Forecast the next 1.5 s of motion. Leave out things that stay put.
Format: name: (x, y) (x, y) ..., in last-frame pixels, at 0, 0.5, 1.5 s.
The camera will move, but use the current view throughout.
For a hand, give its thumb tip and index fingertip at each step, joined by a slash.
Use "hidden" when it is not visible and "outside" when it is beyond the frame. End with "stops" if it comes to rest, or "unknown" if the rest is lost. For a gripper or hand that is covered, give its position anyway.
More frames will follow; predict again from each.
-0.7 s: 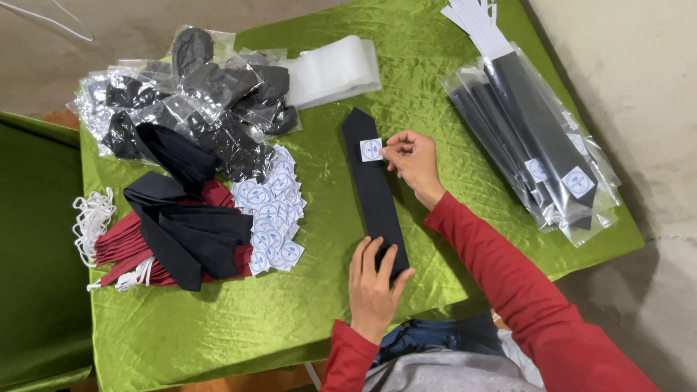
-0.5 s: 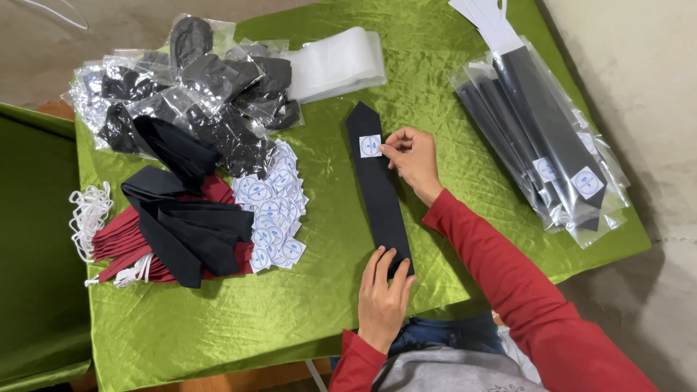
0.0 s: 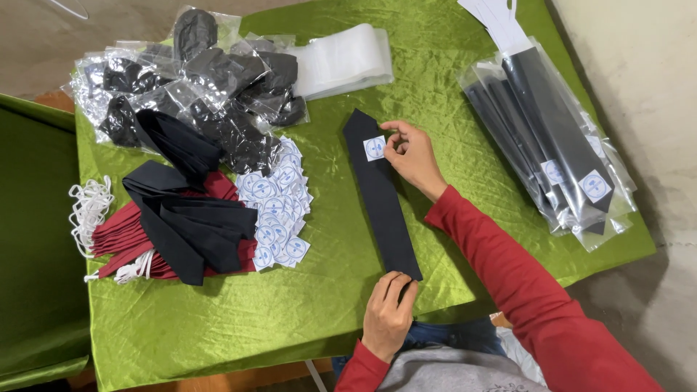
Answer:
left hand: (408, 283)/(413, 284) (405, 287)/(412, 288) (368, 183)/(375, 155)
right hand: (387, 147)/(379, 130) (378, 141)/(381, 151) (391, 189)/(386, 178)

